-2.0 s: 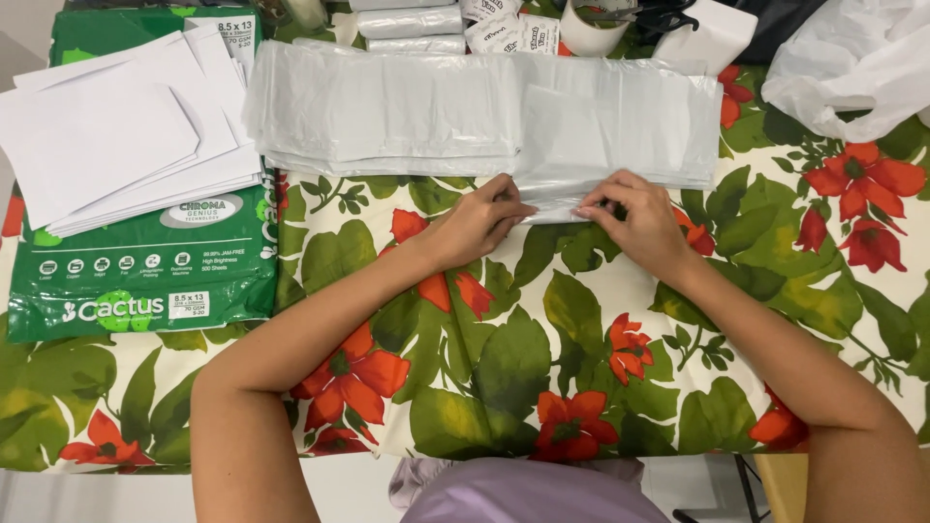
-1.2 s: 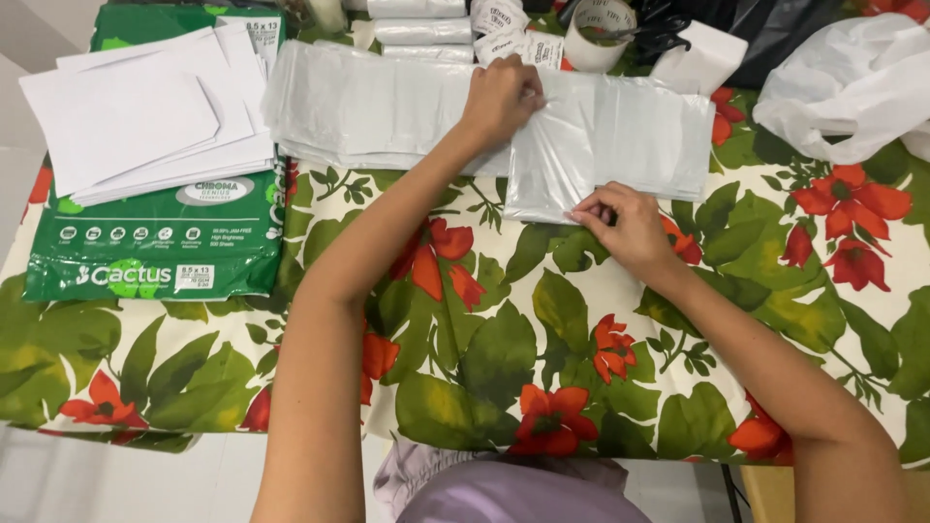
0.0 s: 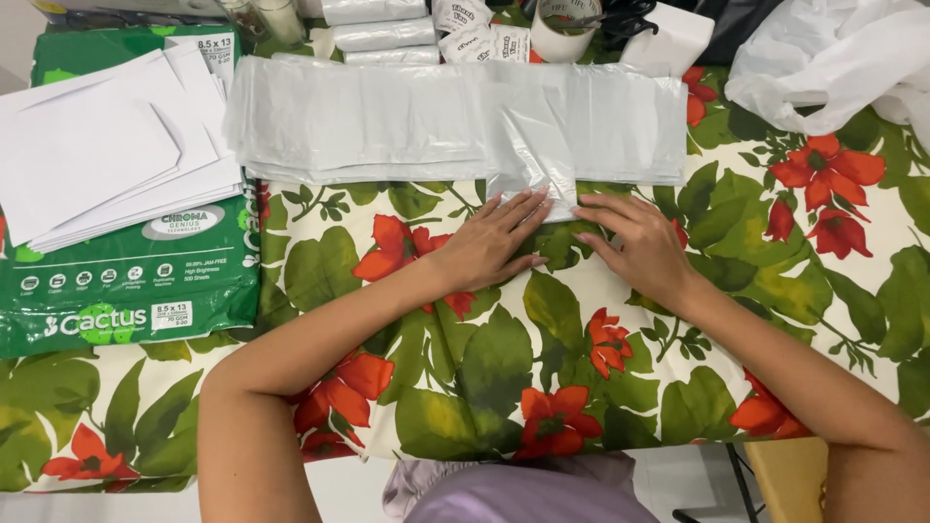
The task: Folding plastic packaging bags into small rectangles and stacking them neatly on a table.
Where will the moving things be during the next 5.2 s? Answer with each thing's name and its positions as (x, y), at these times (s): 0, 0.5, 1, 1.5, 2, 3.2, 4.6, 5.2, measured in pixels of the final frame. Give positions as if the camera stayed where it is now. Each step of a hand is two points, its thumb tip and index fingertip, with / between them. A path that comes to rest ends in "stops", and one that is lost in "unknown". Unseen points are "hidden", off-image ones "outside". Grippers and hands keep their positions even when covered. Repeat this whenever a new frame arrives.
left hand: (542, 264)/(553, 206) (507, 232)/(514, 220) (501, 220)/(514, 211) (498, 221)/(509, 222) (498, 216)/(511, 214) (498, 215)/(504, 213) (507, 224)/(513, 217) (500, 214)/(507, 198)
right hand: (583, 234)/(572, 212) (574, 220)/(574, 214) (571, 216)/(573, 215) (572, 214)/(574, 210) (576, 216)/(579, 211) (573, 213)/(573, 212) stops

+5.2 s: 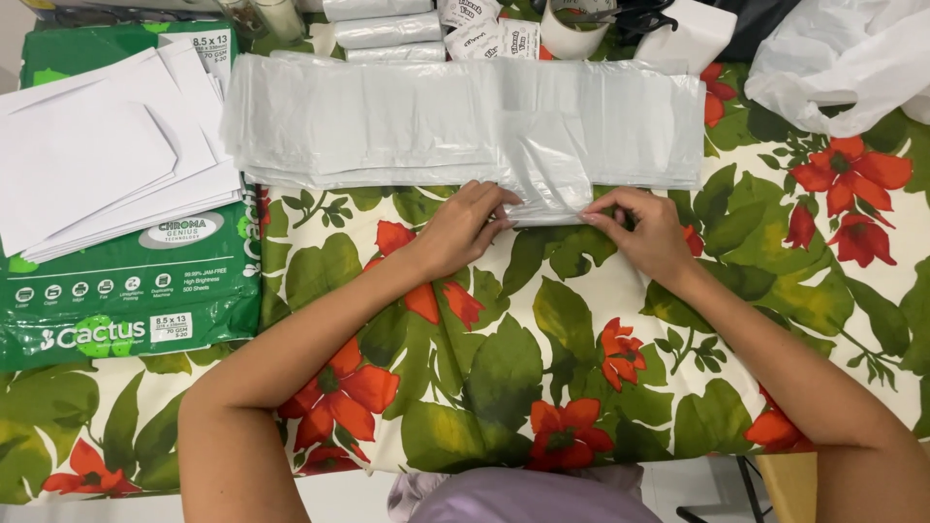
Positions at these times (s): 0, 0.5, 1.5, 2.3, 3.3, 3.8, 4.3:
left hand: (510, 222)/(517, 205) (510, 220)/(509, 216) (514, 224)/(516, 217) (507, 221)/(520, 219) (506, 236)/(515, 229) (509, 218)/(519, 207) (510, 222)/(525, 217)
right hand: (586, 217)/(587, 214) (585, 219)/(588, 209) (586, 219)/(585, 213) (593, 220)/(591, 214) (598, 203)/(604, 202) (593, 213)/(594, 210) (595, 217)/(596, 216)

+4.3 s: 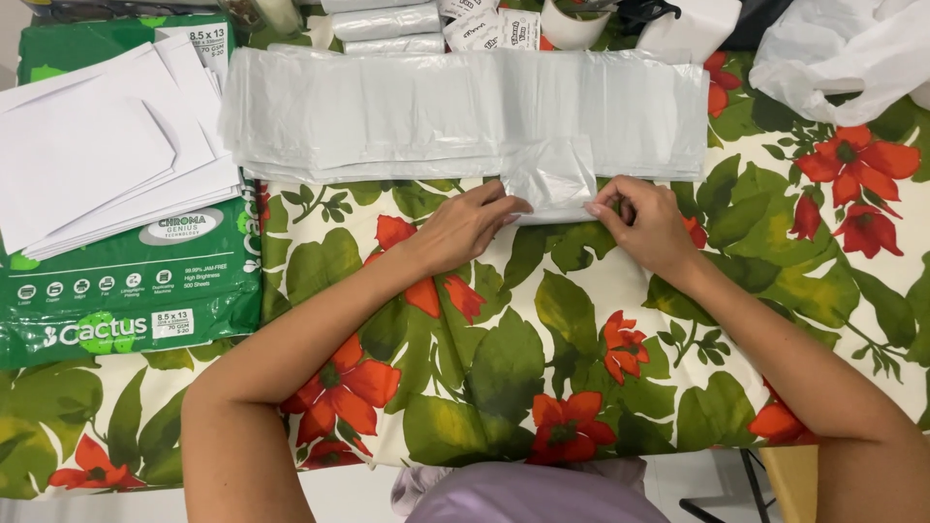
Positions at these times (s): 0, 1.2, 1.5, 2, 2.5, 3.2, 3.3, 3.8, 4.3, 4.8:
small folded translucent plastic bag: (549, 180) (551, 183) (551, 185) (551, 184) (549, 183) (549, 186) (550, 189) (552, 200) stops
left hand: (510, 216)/(525, 211) (514, 216)/(518, 209) (506, 209)/(524, 204) (514, 230)/(523, 216) (513, 222)/(525, 216) (509, 212)/(522, 203) (507, 214)/(524, 208) (516, 241)/(524, 225) (515, 238)/(523, 222) (513, 221)/(524, 204)

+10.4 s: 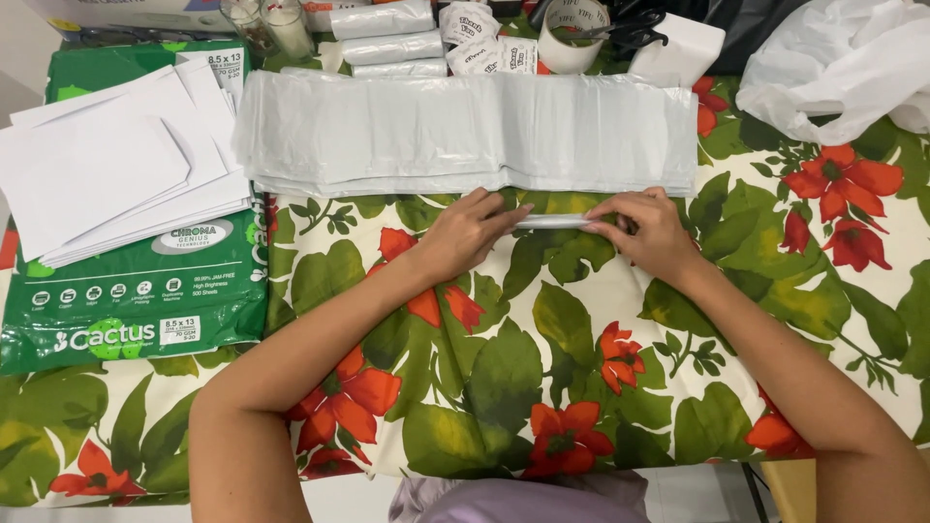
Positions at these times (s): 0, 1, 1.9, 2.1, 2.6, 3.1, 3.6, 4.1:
small folded translucent plastic bag: (554, 221) (564, 233) (563, 204) (569, 204) (562, 212) stops
left hand: (513, 224)/(528, 213) (547, 244)/(554, 213) (564, 235)/(565, 148) (561, 220)/(588, 175) (559, 224)/(586, 176) (552, 222)/(581, 185) stops
right hand: (589, 227)/(590, 219) (604, 250)/(588, 223) (573, 205)/(578, 182) (567, 209)/(577, 187) (567, 210)/(573, 198) (573, 210)/(578, 211) (579, 222)/(584, 221) (584, 208)/(588, 206)

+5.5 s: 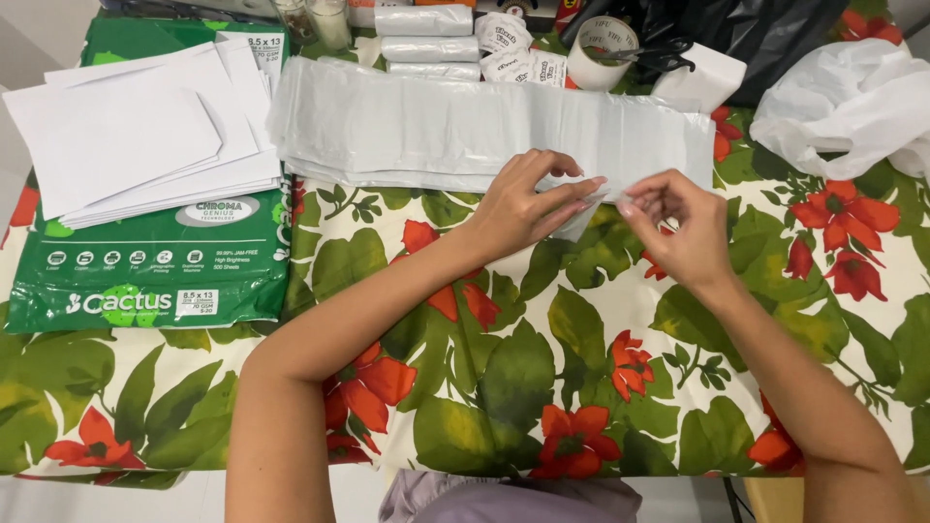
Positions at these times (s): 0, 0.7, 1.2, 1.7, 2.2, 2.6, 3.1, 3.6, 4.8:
small folded translucent plastic bag: (590, 208) (590, 196) (599, 217) (629, 223) (616, 247) (618, 273) (636, 260) (640, 241) (698, 183)
left hand: (586, 200)/(595, 185) (586, 203)/(594, 189) (586, 209)/(586, 149) (593, 253)/(599, 232) (584, 262)/(587, 250) (590, 278)/(597, 271) (609, 263)/(619, 258) (584, 154)/(539, 133) (535, 123)/(498, 145)
right hand: (622, 204)/(627, 189) (571, 222)/(589, 224) (595, 210)/(592, 221) (624, 225)/(617, 227) (641, 256)/(632, 217) (614, 290)/(612, 268) (641, 271)/(639, 260) (647, 248)/(645, 241) (700, 193)/(702, 184)

